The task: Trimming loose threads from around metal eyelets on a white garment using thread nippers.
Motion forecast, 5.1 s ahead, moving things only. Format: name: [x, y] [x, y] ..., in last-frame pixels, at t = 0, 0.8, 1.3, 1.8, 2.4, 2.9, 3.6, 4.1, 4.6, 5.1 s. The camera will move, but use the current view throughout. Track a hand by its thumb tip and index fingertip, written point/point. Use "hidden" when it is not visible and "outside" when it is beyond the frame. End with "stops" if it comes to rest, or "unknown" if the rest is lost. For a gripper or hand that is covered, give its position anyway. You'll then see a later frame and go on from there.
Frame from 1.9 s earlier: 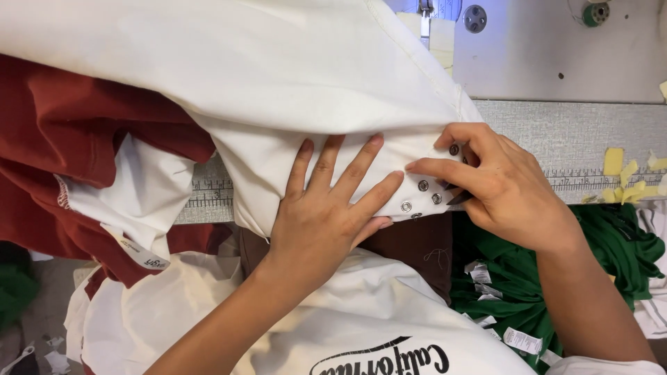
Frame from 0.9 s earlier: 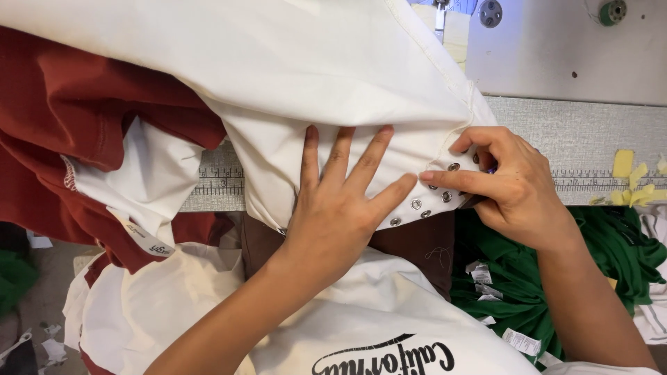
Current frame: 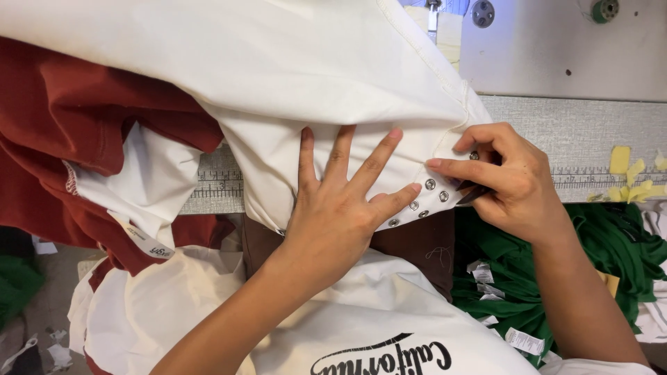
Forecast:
white garment with red sleeves and metal eyelets: [255, 78] [259, 79] [251, 68] [217, 66] [190, 75] [233, 93] [235, 88] stops
thread nippers with purple handle: [477, 187] [491, 181] [504, 154] [482, 260] [501, 215] [472, 187] [461, 169] [464, 169] [463, 165] [462, 164]
left hand: [372, 203]/[416, 186] [407, 183]/[433, 160] [418, 185]/[429, 162] [376, 212]/[359, 185] [396, 248]/[391, 240] [412, 193]/[412, 192] [405, 178]/[395, 211] [403, 182]/[371, 222] [399, 178]/[374, 216] [399, 180]/[367, 218]
right hand: [480, 174]/[434, 163] [448, 181]/[449, 129] [487, 145]/[493, 136] [385, 355]/[352, 302] [453, 225]/[457, 203] [457, 194]/[464, 156] [443, 167]/[449, 149] [439, 165]/[445, 154] [438, 161]/[439, 155] [438, 159]/[435, 157]

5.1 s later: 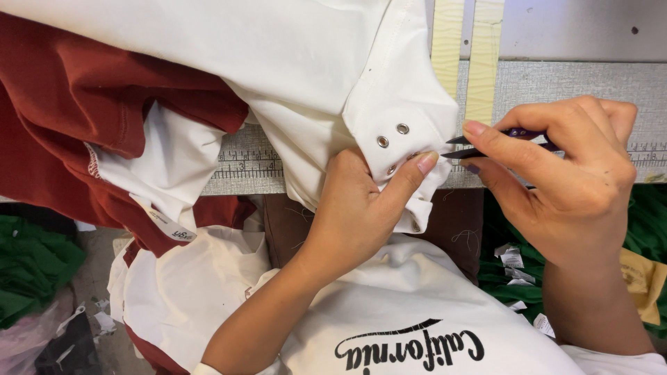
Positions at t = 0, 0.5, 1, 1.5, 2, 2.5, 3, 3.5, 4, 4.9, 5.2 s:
white garment with red sleeves and metal eyelets: [252, 57] [252, 58] [253, 58] [255, 57] [258, 55] [217, 52] [183, 56] [207, 64] [199, 63] [203, 65] [208, 63]
thread nippers with purple handle: [500, 141] [500, 142] [485, 146] [494, 150] [492, 163] [487, 172] [539, 186] [501, 225] [490, 224] [482, 227] [473, 223]
left hand: [428, 159]/[393, 200] [427, 160]/[401, 199] [428, 160]/[403, 195] [431, 160]/[410, 191] [429, 149]/[425, 164] [341, 226]/[291, 226] [374, 247]/[390, 239] [415, 250]/[436, 226] [424, 249]/[411, 188] [408, 240]/[387, 157] [407, 237]/[388, 158]
right hand: [472, 135]/[470, 133] [472, 135]/[472, 130] [463, 145]/[470, 129] [479, 145]/[455, 146] [467, 173]/[480, 134] [421, 150]/[431, 160] [519, 207]/[545, 132] [491, 251]/[504, 182] [476, 233]/[496, 193] [466, 232]/[488, 203] [462, 230]/[482, 199]

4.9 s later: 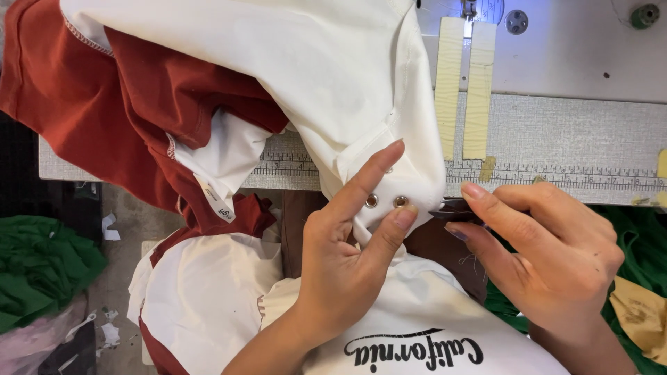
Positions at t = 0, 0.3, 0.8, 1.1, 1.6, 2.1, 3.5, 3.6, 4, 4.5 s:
thread nippers with purple handle: [469, 210] [462, 207] [460, 204] [460, 204] [465, 211] [478, 212] [472, 197] [471, 197] [471, 197] [481, 200]
left hand: [407, 211]/[394, 148] [407, 206]/[394, 148] [407, 201]/[399, 150] [409, 202]/[402, 152] [414, 207]/[413, 160] [419, 204]/[416, 159] [410, 205]/[385, 145] [409, 206]/[389, 149] [408, 208]/[393, 156] [413, 207]/[395, 150]
right hand: [457, 216]/[473, 189] [454, 214]/[468, 186] [455, 210]/[465, 186] [456, 207]/[464, 186] [457, 214]/[476, 200] [468, 201]/[459, 201] [460, 200]/[473, 173] [460, 199]/[472, 172] [460, 201]/[473, 173] [465, 203]/[483, 177]

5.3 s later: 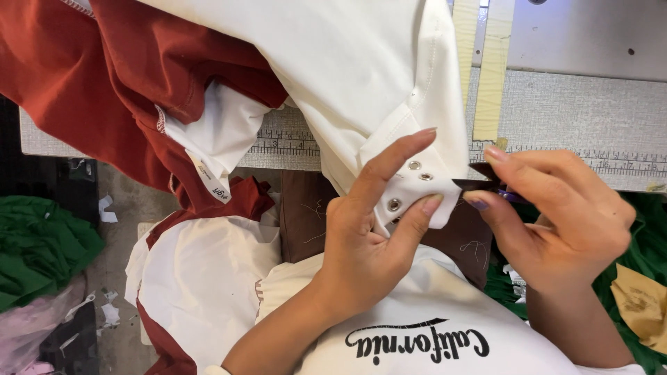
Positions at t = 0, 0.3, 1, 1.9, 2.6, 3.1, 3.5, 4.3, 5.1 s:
white garment with red sleeves and metal eyelets: [277, 46] [276, 47] [277, 48] [274, 37] [267, 23] [267, 17] [265, 28] [270, 19] [271, 21]
thread nippers with purple handle: [495, 182] [497, 187] [490, 188] [492, 189] [511, 165] [520, 156] [538, 182] [503, 166] [500, 163]
left hand: [430, 199]/[421, 142] [427, 194]/[406, 133] [427, 194]/[407, 130] [441, 193]/[413, 123] [455, 161]/[424, 91] [461, 149]/[438, 81] [458, 168]/[444, 104] [444, 153]/[396, 66] [446, 155]/[401, 68]
right hand: [477, 188]/[498, 157] [477, 193]/[497, 165] [474, 194]/[492, 165] [480, 195]/[497, 172] [483, 172]/[504, 138] [494, 163]/[512, 126] [491, 159]/[487, 158] [478, 174]/[491, 141] [478, 171]/[491, 144]

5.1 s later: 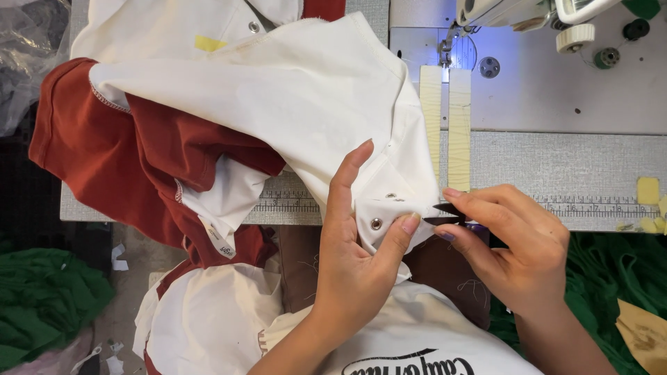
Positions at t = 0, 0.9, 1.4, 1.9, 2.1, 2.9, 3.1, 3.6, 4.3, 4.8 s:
white garment with red sleeves and metal eyelets: [266, 123] [269, 127] [266, 129] [269, 129] [270, 128] [270, 127] [267, 131] [266, 131] [268, 131] [268, 139]
thread nippers with purple handle: [463, 218] [463, 220] [460, 218] [463, 221] [465, 222] [512, 233] [491, 247] [503, 221] [471, 185] [450, 238]
left hand: [410, 217]/[370, 148] [412, 219]/[365, 149] [410, 221]/[368, 151] [411, 221]/[368, 154] [411, 222]/[369, 153] [411, 225]/[370, 155] [411, 228]/[374, 159] [411, 236]/[369, 171] [343, 272]/[384, 255] [381, 236]/[374, 208]
right hand: [445, 225]/[454, 201] [445, 225]/[459, 202] [441, 224]/[454, 197] [443, 225]/[457, 204] [446, 227]/[458, 203] [453, 247]/[474, 195] [445, 219]/[443, 223] [478, 191]/[471, 202] [412, 183]/[419, 187] [439, 251]/[441, 215]

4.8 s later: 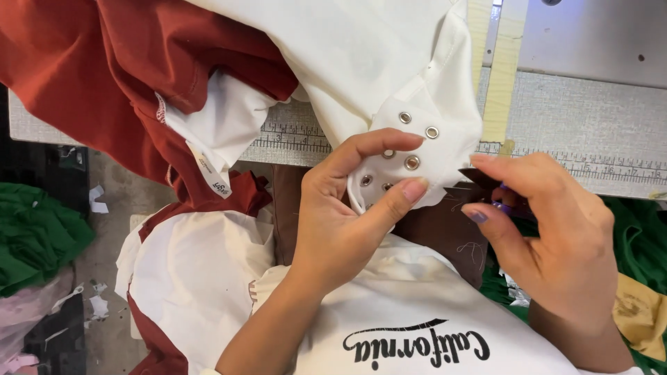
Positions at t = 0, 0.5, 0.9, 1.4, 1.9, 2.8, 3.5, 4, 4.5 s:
thread nippers with purple handle: [492, 191] [487, 191] [481, 194] [484, 192] [486, 196] [508, 195] [502, 190] stops
left hand: [418, 181]/[412, 146] [426, 185]/[415, 151] [431, 185]/[422, 152] [429, 187]/[419, 155] [433, 188]/[421, 158] [434, 184]/[418, 125] [429, 183]/[413, 121] stops
right hand: [475, 205]/[484, 164] [472, 201]/[490, 165] [481, 200]/[492, 178] [480, 199]/[496, 174] [480, 202]/[495, 178] [481, 196]/[505, 170] [479, 189]/[502, 168] stops

